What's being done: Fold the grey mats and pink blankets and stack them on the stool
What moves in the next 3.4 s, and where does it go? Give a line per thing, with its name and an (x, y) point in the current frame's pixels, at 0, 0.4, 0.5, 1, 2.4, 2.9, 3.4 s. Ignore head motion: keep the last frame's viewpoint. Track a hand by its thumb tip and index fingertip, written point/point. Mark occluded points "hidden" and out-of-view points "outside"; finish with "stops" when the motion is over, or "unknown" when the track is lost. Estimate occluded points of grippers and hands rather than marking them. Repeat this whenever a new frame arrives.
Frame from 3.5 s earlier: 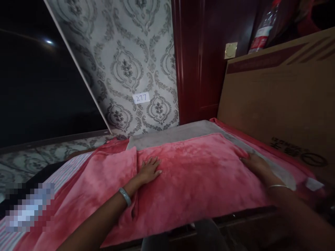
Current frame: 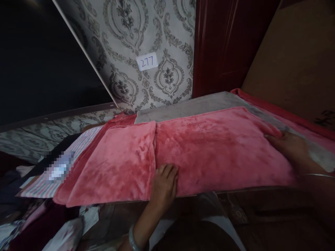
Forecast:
pink fleece blanket: (173, 157) (173, 156) (173, 156) (174, 156) hidden (166, 161) (138, 171)
left hand: (175, 175)/(179, 167) (176, 165)/(179, 157) (175, 161)/(177, 157) (168, 150)/(170, 152) (174, 188)/(182, 176) (155, 164)/(156, 154) (122, 162)/(126, 150)

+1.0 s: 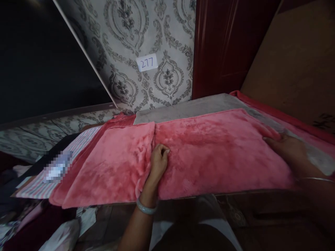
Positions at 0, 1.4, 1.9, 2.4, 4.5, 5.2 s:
pink fleece blanket: (173, 158) hidden (164, 163) (136, 173) (134, 170) (143, 166)
left hand: (167, 152)/(168, 154) (172, 191)/(180, 179) (153, 166)/(155, 155) (120, 164)/(124, 151) (89, 168)/(89, 156) (108, 139)/(108, 139)

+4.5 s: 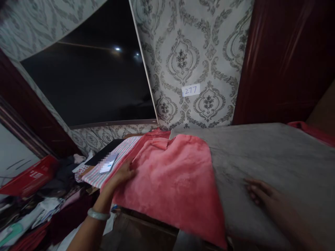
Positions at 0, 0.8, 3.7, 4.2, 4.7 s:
pink fleece blanket: (170, 183) (176, 181) (218, 174) (216, 168) (220, 170)
left hand: (136, 169)/(137, 158) (150, 147)/(149, 146) (173, 175)/(168, 163) (174, 176)/(174, 173) (167, 174)/(172, 174)

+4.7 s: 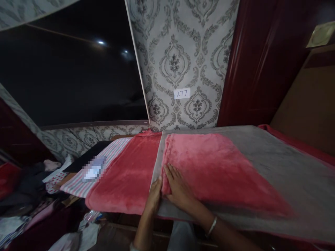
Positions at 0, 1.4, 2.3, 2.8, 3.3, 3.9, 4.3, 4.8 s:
pink fleece blanket: (212, 167) (205, 163) (206, 163) (214, 161) stops
left hand: (162, 176)/(166, 175) (168, 141)/(167, 144) (170, 137)/(166, 135) unknown
right hand: (166, 194)/(163, 168) (166, 195)/(159, 179) (163, 195)/(160, 177) (171, 180)/(167, 166) (222, 166)/(220, 156) (214, 180)/(211, 164) (204, 157)/(201, 150) (203, 143)/(203, 141)

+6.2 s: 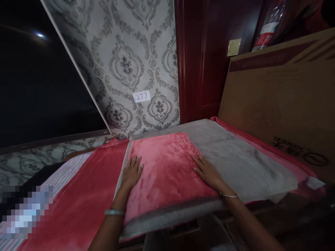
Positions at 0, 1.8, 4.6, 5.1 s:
pink fleece blanket: (166, 171) (164, 176) (160, 164) (176, 158)
left hand: (141, 166)/(140, 159) (119, 189)/(118, 179) unknown
right hand: (193, 168)/(192, 157) (224, 178)/(216, 169) (207, 180)/(200, 175) (211, 169)/(205, 170)

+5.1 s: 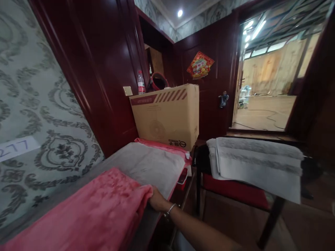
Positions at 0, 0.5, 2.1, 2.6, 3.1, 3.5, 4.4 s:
pink fleece blanket: (89, 216) outside hidden (208, 163) (253, 161) (251, 164) (255, 159)
right hand: (138, 195)/(135, 199) (142, 208)/(131, 202) unknown

